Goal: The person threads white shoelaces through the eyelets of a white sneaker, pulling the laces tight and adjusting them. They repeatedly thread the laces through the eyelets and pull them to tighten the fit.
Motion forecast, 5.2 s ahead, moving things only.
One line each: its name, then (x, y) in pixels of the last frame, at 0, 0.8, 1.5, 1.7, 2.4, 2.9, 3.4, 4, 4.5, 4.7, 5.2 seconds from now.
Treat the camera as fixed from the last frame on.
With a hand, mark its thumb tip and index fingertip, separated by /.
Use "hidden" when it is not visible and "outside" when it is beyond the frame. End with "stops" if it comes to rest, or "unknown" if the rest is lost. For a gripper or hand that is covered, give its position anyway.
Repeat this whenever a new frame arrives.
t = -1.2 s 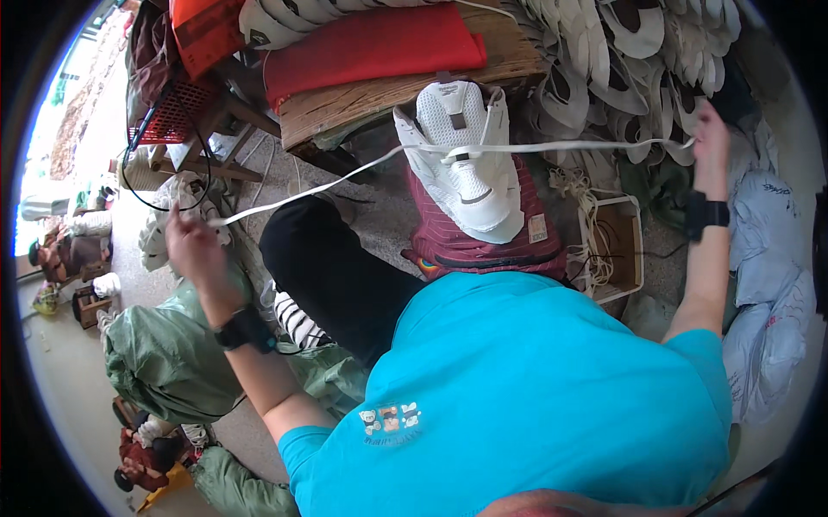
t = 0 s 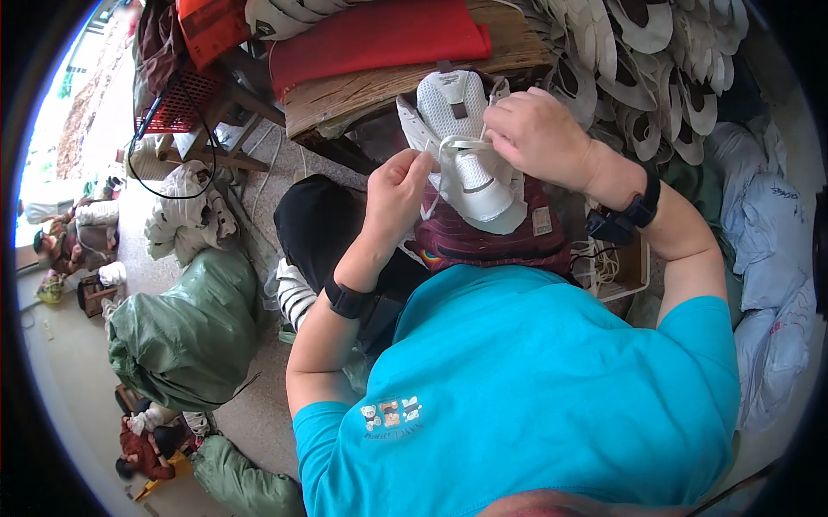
white shoelace: (461, 142) (462, 143) (463, 142) (464, 140) (458, 137) (455, 123) (451, 128) (454, 128) (461, 127) stops
left hand: (428, 155)/(439, 173) (422, 147)/(429, 120) (438, 131)/(424, 130) (437, 108)/(432, 120) (469, 107)/(482, 113) (208, 126)/(206, 120) (435, 153)/(424, 136) (435, 151)/(422, 142) (431, 128)/(423, 113) (400, 123)/(398, 112) (386, 158)/(384, 155)
right hand: (496, 137)/(501, 132) (502, 133)/(490, 114) (471, 122)/(490, 115) (463, 106)/(477, 109) (469, 64)/(456, 93) (712, 0)/outside (478, 117)/(479, 103) (475, 123)/(493, 124) (485, 105)/(486, 103) (493, 95)/(490, 92) (530, 128)/(524, 128)

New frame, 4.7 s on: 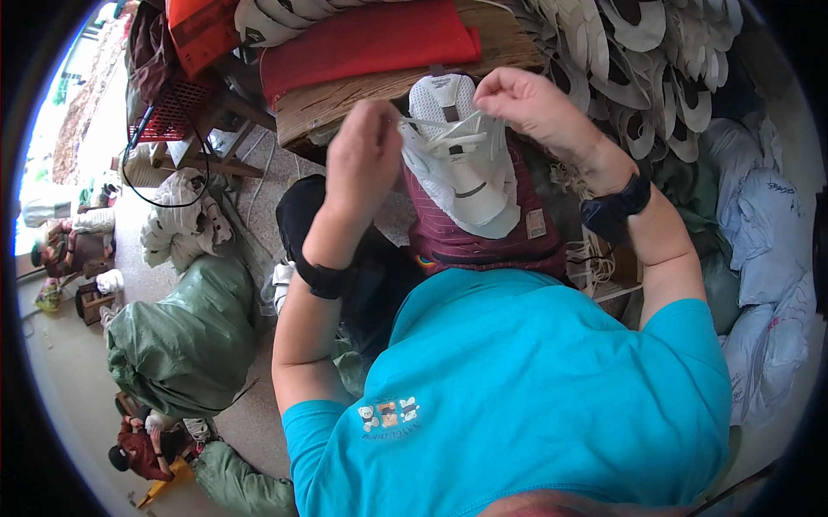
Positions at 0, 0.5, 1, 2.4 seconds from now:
left hand: (391, 129)/(388, 119) (378, 164)/(376, 162) (236, 158)/(248, 147) (405, 142)/(412, 152)
right hand: (484, 99)/(480, 96) (521, 132)/(516, 131) (578, 86)/(563, 78) (488, 118)/(495, 130)

